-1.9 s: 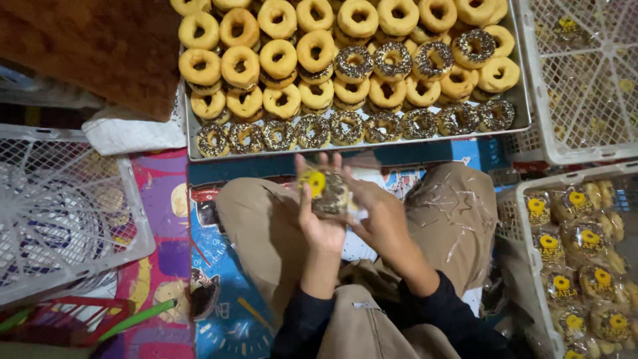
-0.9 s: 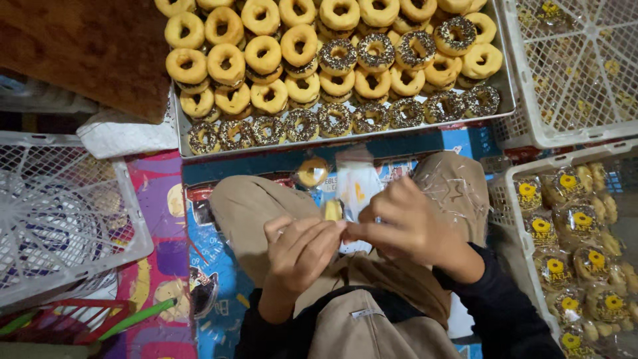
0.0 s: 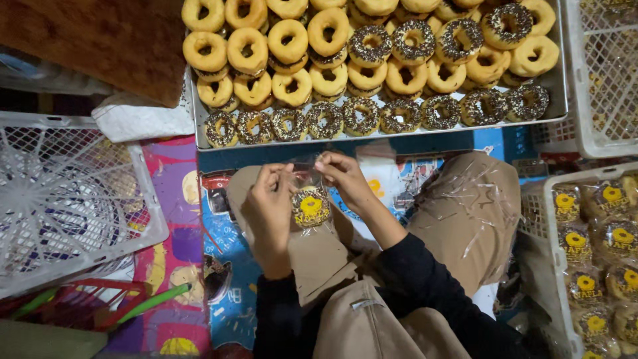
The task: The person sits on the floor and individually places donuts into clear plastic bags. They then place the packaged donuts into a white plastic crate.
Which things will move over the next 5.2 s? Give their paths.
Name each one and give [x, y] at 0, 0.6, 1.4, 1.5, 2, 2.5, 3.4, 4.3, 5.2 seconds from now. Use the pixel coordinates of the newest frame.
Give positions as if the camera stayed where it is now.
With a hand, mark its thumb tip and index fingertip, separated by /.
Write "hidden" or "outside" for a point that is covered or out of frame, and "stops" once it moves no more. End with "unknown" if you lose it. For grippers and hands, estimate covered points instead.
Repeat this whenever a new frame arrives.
chocolate sprinkle donut: [310, 206] [287, 174] [336, 166] stops
chocolate sprinkle donut: [329, 30] [329, 30] [329, 30] [329, 30] [329, 30] [324, 31] [350, 196] [379, 256] [301, 209]
clear bag with yellow logo: [310, 198] [287, 174] [336, 166] stops
clear bag with yellow logo: hidden hidden [374, 188] [375, 185] [322, 164] [282, 177] [336, 191] [373, 247] [301, 211]
left hand: [291, 169]/[287, 170] [266, 169]/[265, 170] [336, 170]/[326, 162] [364, 171]/[356, 156] [298, 154]/[311, 147] [258, 172]/[264, 158] [345, 193]/[340, 156] [375, 269]/[367, 263] [285, 207]/[283, 214]
right hand: [318, 166]/[322, 171] [307, 169]/[311, 174] [380, 179]/[381, 175] [390, 189]/[385, 184] [341, 227]/[321, 178] [308, 23]/[343, 12] [370, 230]/[377, 209] [423, 218]/[439, 194] [352, 211]/[361, 192]

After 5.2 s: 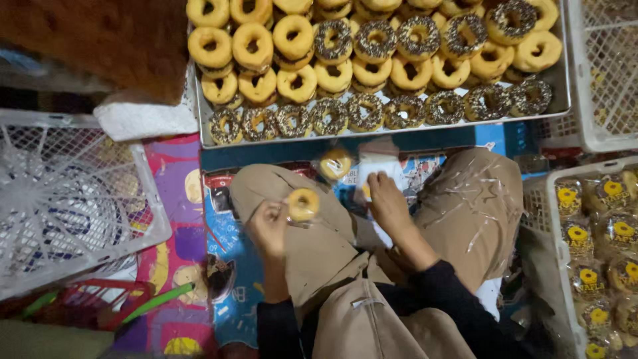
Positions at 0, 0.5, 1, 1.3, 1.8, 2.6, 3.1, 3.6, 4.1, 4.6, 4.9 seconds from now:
chocolate sprinkle donut: [335, 164] [341, 166] [509, 210] hidden hidden hidden hidden hidden hidden hidden hidden
donut in clear bag: hidden hidden [343, 155] [343, 155] [343, 158] [349, 160] [578, 231] outside outside outside hidden
chocolate sprinkle donut: [302, 204] [405, 192] [493, 218] outside hidden hidden hidden hidden hidden hidden hidden
clear bag with yellow logo: [302, 206] [406, 192] [495, 218] outside hidden hidden hidden hidden hidden hidden hidden
clear bag with yellow logo: hidden hidden hidden hidden hidden hidden hidden hidden [363, 179] [363, 181] [366, 149]
left hand: [285, 203]/[284, 209] [336, 181]/[348, 154] [492, 209]/[500, 181] [494, 247]/[495, 247] [343, 184]/[333, 148] [354, 174]/[349, 153] [459, 257]/[461, 253] [208, 222]/[203, 220] [277, 218]/[258, 191] [375, 172]/[363, 152] [318, 215]/[300, 159]
right hand: [352, 206]/[361, 187] [408, 203]/[414, 177] [525, 225]/[529, 202] outside outside outside [556, 246]/[606, 212] [637, 176]/outside [356, 175]/[358, 163] [369, 192]/[363, 185] [342, 199]/[348, 151]

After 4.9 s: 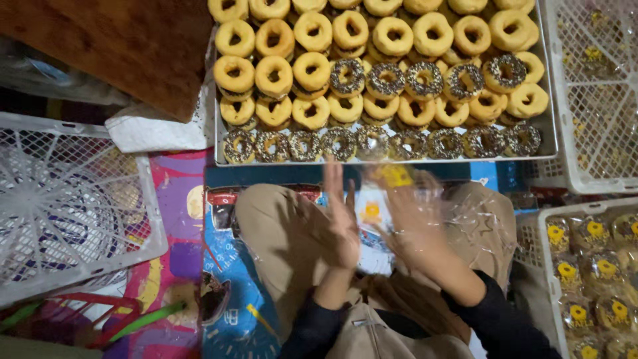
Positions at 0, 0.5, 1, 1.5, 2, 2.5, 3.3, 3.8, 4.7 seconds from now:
chocolate sprinkle donut: [311, 71] [304, 65] [337, 210] [374, 231] [425, 250] [349, 262] [335, 176] [334, 182] [334, 182]
chocolate sprinkle donut: [273, 76] [273, 76] [273, 76] [273, 76] [273, 76] [273, 76] [273, 76] [273, 76] [339, 185]
clear bag with yellow logo: [395, 177] [243, 185] [298, 198] [385, 252] [465, 284] [360, 269] [336, 175] [334, 182] [334, 182]
clear bag with yellow logo: hidden hidden hidden hidden hidden hidden [368, 209] [380, 187] [271, 188]
left hand: [356, 237]/[337, 183] [224, 190]/[234, 180] [276, 192]/[288, 175] [340, 220]/[339, 192] [412, 272]/[408, 266] [332, 204]/[331, 206] [333, 182]/[327, 177] [378, 224]/[369, 190] [251, 189]/[264, 175]
right hand: [369, 223]/[379, 178] [293, 71]/[320, 47] [343, 229]/[351, 192] [381, 245]/[375, 236] [417, 289]/[416, 270] [389, 255]/[384, 212] [377, 195]/[379, 196] [379, 231]/[374, 204] [342, 200]/[353, 166]

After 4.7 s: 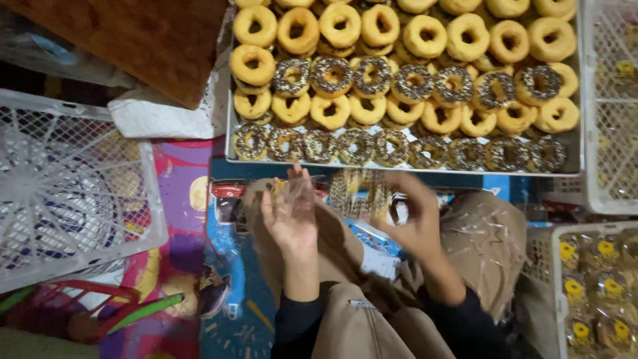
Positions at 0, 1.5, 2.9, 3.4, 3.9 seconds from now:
chocolate sprinkle donut: [359, 195] [453, 331] [347, 182] stops
chocolate sprinkle donut: [252, 65] [252, 65] [252, 65] [252, 65] [286, 95]
clear bag with yellow logo: [287, 194] [453, 332] [347, 182] stops
clear bag with yellow logo: hidden hidden [382, 212] [256, 198] [240, 201]
left hand: [264, 193]/[278, 179] [402, 303]/[404, 314] [387, 204]/[383, 194] [238, 203]/[249, 184] [214, 201]/[230, 179]
right hand: [364, 214]/[377, 179] [456, 291]/[456, 287] [390, 218]/[384, 209] [288, 208]/[281, 202] [276, 121]/[290, 80]

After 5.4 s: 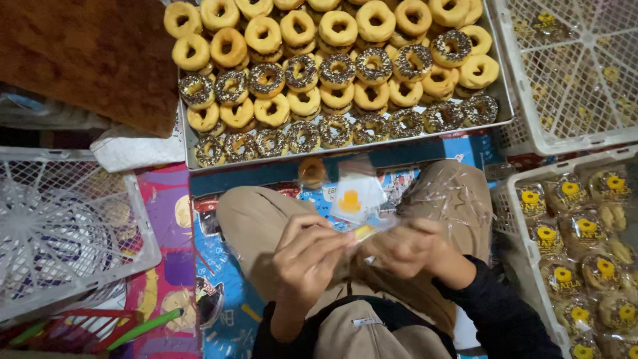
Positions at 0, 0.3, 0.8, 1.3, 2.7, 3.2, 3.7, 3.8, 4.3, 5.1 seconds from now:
chocolate sprinkle donut: [365, 232] [340, 217] [317, 229] [283, 200] [317, 169] stops
chocolate sprinkle donut: [451, 48] [451, 48] [451, 48] [451, 48] [451, 48] [461, 48] [381, 186] [374, 194] [374, 204] [362, 205]
clear bag with yellow logo: [365, 232] [340, 218] [319, 231] [284, 204] hidden hidden hidden hidden hidden hidden
clear bag with yellow logo: hidden hidden hidden hidden [360, 194] [339, 204] [344, 199] [347, 197] [356, 197] [360, 207]
left hand: [345, 240]/[346, 233] [340, 242]/[339, 238] [303, 223]/[303, 222] [269, 209]/[268, 215] [348, 172]/[352, 164] [328, 192]/[339, 190] [331, 186]/[344, 180] [332, 188]/[344, 180] [336, 185]/[325, 162] [346, 205]/[345, 186]
right hand: [384, 234]/[374, 230] [375, 251]/[365, 244] [420, 172]/[427, 163] [306, 207]/[306, 215] [394, 236]/[372, 206] [457, 67]/[485, 42] [383, 200]/[396, 182] [382, 202]/[393, 183] [384, 222]/[393, 194] [383, 214]/[386, 201]

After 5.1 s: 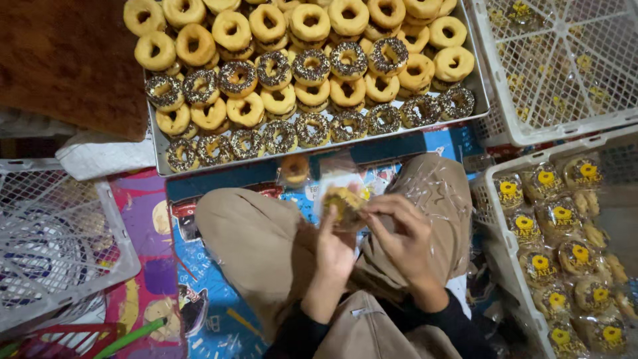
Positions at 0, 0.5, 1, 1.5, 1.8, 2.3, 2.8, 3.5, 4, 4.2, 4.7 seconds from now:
chocolate sprinkle donut: [300, 170] [300, 170] [300, 170] [300, 170] [300, 170] [300, 170] [300, 170] [293, 170] [312, 181] [390, 221] outside
chocolate sprinkle donut: [294, 170] [294, 170] [294, 170] [294, 170] [294, 170] [305, 174] [471, 251] hidden hidden hidden hidden
chocolate sprinkle donut: [345, 206] [360, 221] [286, 253] [265, 229] [326, 223] [393, 207] [495, 252] outside stops
clear bag with yellow logo: [345, 206] [359, 221] [283, 252] [264, 230] [325, 221] [394, 206] [498, 252] outside stops
left hand: [328, 207]/[327, 187] [359, 249]/[355, 242] [282, 257]/[288, 256] [252, 235]/[250, 243] [297, 211]/[289, 201] [316, 183]/[306, 170] [466, 225]/[477, 220] [312, 199]/[297, 184] [329, 192]/[317, 164] [382, 225]/[381, 200] [238, 221]/[236, 216]
right hand: [365, 216]/[366, 203] [372, 245]/[366, 229] [409, 196]/[407, 172] [283, 228]/[286, 239] [329, 231]/[329, 213] [393, 220]/[397, 195] [468, 262]/[495, 225] [596, 220]/[622, 201] unknown

